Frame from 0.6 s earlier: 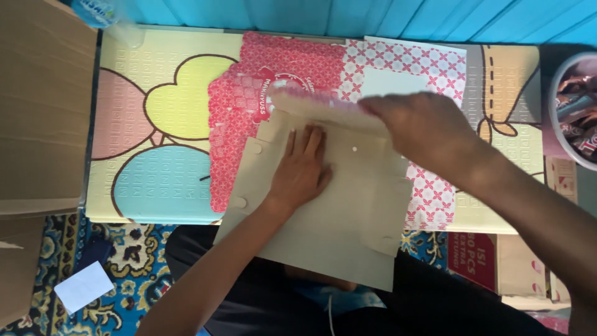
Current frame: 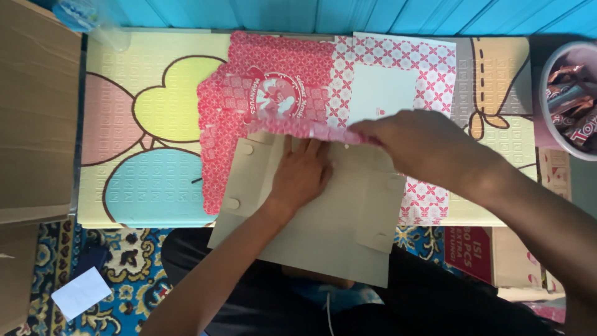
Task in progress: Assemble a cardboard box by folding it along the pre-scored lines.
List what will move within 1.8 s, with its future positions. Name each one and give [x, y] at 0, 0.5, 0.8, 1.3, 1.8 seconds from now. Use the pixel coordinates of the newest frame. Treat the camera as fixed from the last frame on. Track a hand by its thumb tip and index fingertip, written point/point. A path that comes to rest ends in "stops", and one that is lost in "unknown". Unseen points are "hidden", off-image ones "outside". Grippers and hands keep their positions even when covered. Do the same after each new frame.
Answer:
left hand: [327, 166]/[328, 140] [338, 161]/[342, 137] [341, 162]/[347, 140] [351, 163]/[353, 141] [371, 173]/[371, 144]
right hand: [394, 149]/[360, 139] [394, 118]/[363, 105] [396, 144]/[360, 128] [402, 130]/[363, 109] [405, 129]/[368, 115]

